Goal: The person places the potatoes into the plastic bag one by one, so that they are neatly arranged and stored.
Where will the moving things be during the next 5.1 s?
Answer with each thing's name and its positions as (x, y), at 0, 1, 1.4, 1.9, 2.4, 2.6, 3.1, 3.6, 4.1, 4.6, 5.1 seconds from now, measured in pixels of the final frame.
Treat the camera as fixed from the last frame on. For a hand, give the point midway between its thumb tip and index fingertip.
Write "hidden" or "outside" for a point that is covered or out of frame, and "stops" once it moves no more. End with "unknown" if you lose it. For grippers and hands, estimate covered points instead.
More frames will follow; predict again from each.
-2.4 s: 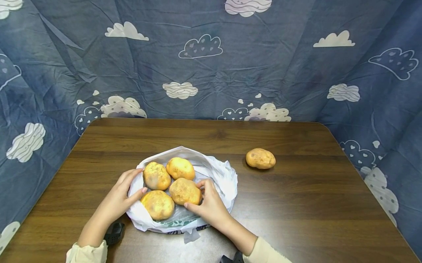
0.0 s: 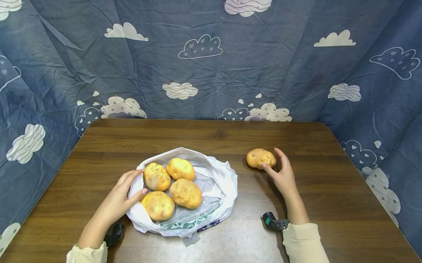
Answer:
yellow-brown potato: (261, 159) (260, 157) (252, 154) (236, 154) (214, 169) (207, 175) (207, 179) (210, 180) (210, 180) (210, 181) hidden
right hand: (274, 156) (271, 158) (262, 157) (248, 159) (227, 173) (220, 179) (218, 182) stops

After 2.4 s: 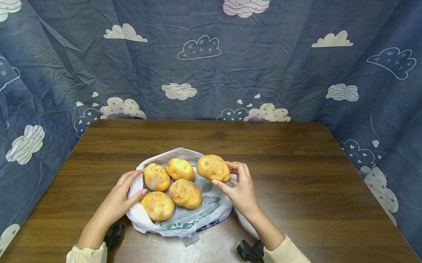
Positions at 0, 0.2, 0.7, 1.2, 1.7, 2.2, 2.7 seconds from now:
yellow-brown potato: (214, 169) (207, 175) (207, 179) (209, 180) (209, 180) (209, 181) hidden
right hand: (226, 173) (219, 179) (217, 182) stops

